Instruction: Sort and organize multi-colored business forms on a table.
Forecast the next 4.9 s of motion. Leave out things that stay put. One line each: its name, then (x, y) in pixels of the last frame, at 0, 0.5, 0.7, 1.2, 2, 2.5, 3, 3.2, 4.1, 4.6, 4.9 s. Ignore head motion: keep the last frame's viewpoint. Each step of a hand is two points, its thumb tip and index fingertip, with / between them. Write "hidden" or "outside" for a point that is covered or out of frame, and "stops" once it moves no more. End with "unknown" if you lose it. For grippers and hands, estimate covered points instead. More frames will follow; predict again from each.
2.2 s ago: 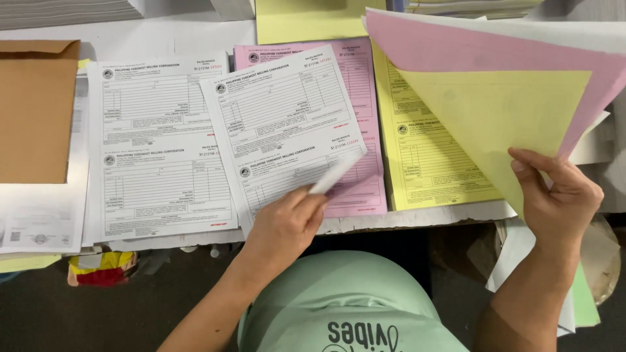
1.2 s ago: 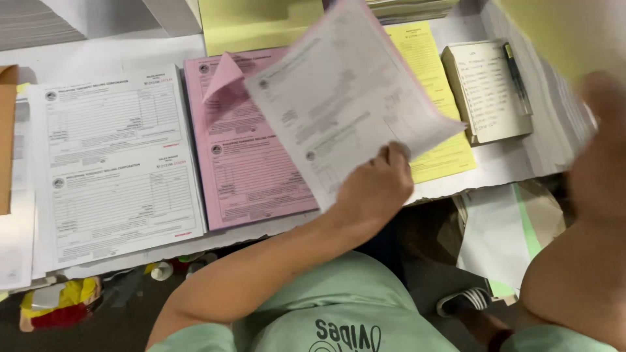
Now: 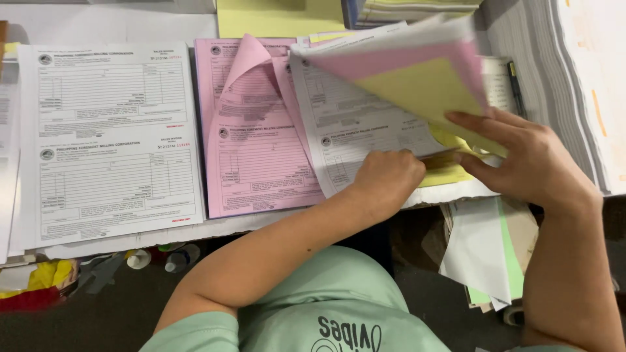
bundle of white, pink and yellow forms: (401, 83) (379, 86) (381, 90) (426, 52) outside (340, 14) (324, 32) (294, 4) (377, 83) (326, 122) (321, 91)
white invoice sheet: (357, 132) (335, 158) hidden hidden hidden hidden hidden hidden hidden hidden hidden
pink invoice sheet: (256, 137) (256, 137) (256, 137) (275, 129) (298, 122) stops
left hand: (401, 180)/(402, 178) (416, 170)/(414, 169) (394, 141)/(383, 142) (298, 115)/(280, 65) (405, 197)/(403, 149) (218, 73)/(188, 37) (211, 71)/(157, 21) (197, 92)/(96, 54) (231, 141)/(176, 100) (241, 126)/(225, 77) (228, 125)/(210, 83)
right hand: (457, 165)/(448, 119) (436, 178)/(432, 153) (437, 167)/(437, 159) (482, 112)/(489, 96) (509, 25)/(508, 1) (534, 6)/outside (453, 60)/(465, 49) (482, 63)/(520, 35) (424, 119)/(476, 87) (387, 116)/(407, 84) (405, 142)/(415, 112)

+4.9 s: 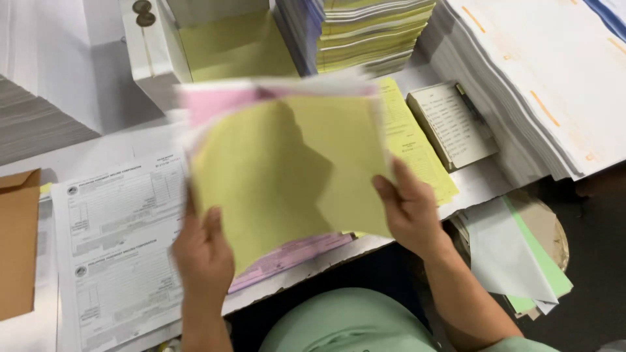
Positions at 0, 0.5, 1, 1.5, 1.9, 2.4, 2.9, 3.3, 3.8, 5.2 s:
bundle of white, pink and yellow forms: (289, 166) (307, 179) (309, 187) (280, 210) (271, 130) (333, 140) (335, 128) (318, 130) (290, 147) (326, 223)
left hand: (219, 213)/(200, 183) (209, 230)/(196, 216) (216, 226)/(203, 214) (245, 220)/(223, 209) (206, 205)/(168, 185) (232, 210)/(225, 200) (228, 221)/(203, 200) (242, 222)/(233, 207) (240, 215)/(209, 185) (258, 220)/(244, 220)
right hand: (372, 188)/(372, 162) (382, 190)/(391, 168) (380, 192)/(387, 174) (320, 191)/(326, 145) (358, 138)/(378, 111) (368, 169)/(393, 146) (378, 174)/(428, 134) (354, 184)/(369, 161) (343, 177)/(348, 159) (388, 167)/(392, 141)

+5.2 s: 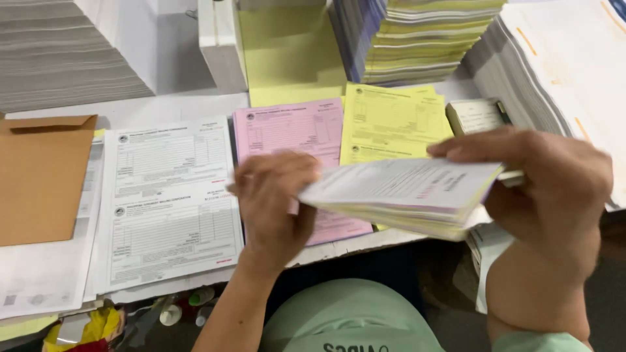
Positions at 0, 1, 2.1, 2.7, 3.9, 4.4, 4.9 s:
bundle of white, pink and yellow forms: (391, 194) (354, 150) (349, 165) (341, 208) (300, 78) stops
yellow invoice sheet: (393, 127) (393, 127) (393, 127) (393, 127) (393, 127) (406, 146) (406, 165)
left hand: (317, 181)/(309, 175) (275, 180)/(264, 161) (262, 177)/(255, 153) (283, 245)/(296, 233) (306, 63)/(315, 70) (248, 113)/(250, 102) (200, 220)/(208, 204)
right hand: (466, 151)/(483, 123) (412, 184)/(415, 173) (403, 195)/(399, 188) (418, 169)/(403, 157) (394, 152)/(386, 149) (381, 170)/(379, 155) (388, 188)/(383, 174)

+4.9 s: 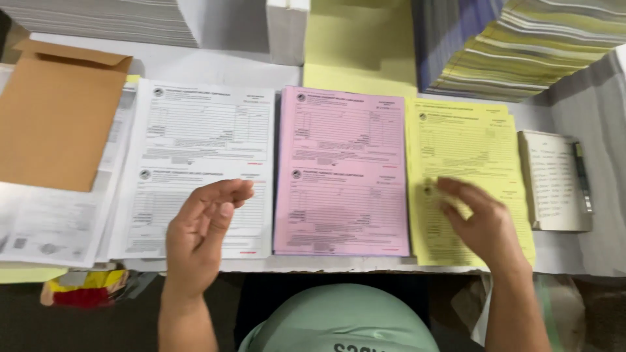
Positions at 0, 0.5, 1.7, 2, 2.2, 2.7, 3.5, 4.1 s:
bundle of white, pink and yellow forms: hidden hidden (348, 169) (352, 178) (367, 147) (472, 169) (450, 128) (367, 127)
white invoice sheet: hidden hidden (204, 173) (193, 164) (158, 144) (295, 170) (319, 167) hidden
left hand: (230, 204)/(240, 187) (109, 258)/(110, 250) (189, 242)/(190, 232) (154, 222)/(143, 208) (155, 194)/(127, 167) (320, 252)/(321, 231) (313, 249)/(321, 240) (274, 236)/(259, 226)
right hand: (435, 203)/(432, 186) (200, 257)/(187, 229) (351, 259)/(358, 250) (365, 248)/(365, 241) (399, 197)/(398, 185) (468, 268)/(474, 251) (459, 204)/(451, 177) (422, 187)/(395, 176)

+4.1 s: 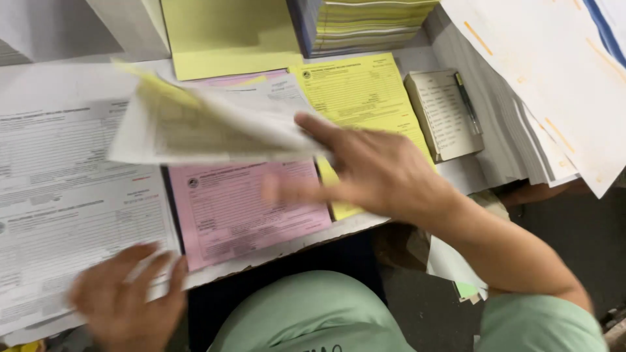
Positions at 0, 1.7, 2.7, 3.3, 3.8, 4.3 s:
bundle of white, pink and yellow forms: (225, 119) (383, 88) (237, 129) (367, 143) hidden hidden
white invoice sheet: (78, 205) (232, 165) hidden hidden hidden hidden
white invoice sheet: hidden (60, 214) (60, 214) (77, 213) (30, 194) (211, 166)
left hand: (184, 263)/(158, 260) (259, 254)/(261, 240) (223, 252)/(209, 242) (93, 322)/(95, 297) (38, 257)/outside (251, 237)/(256, 222)
right hand: (311, 166)/(273, 166) (404, 168)/(385, 133) (308, 137)/(282, 113) (411, 216)/(415, 213) unknown

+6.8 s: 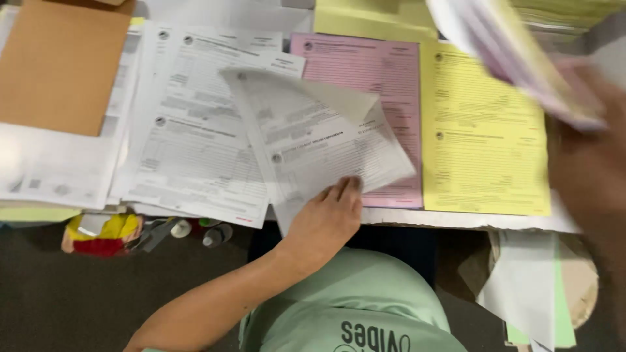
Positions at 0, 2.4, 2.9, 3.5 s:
bundle of white, pink and yellow forms: (514, 59) (529, 127) (496, 128) (469, 128)
white invoice sheet: hidden (198, 108) (172, 118) (230, 98)
left hand: (343, 208)/(347, 189) (210, 202)/(204, 192) (178, 216)/(174, 198) (251, 169)/(271, 149)
right hand: (519, 112)/(556, 72) (515, 228)/(535, 201) unknown

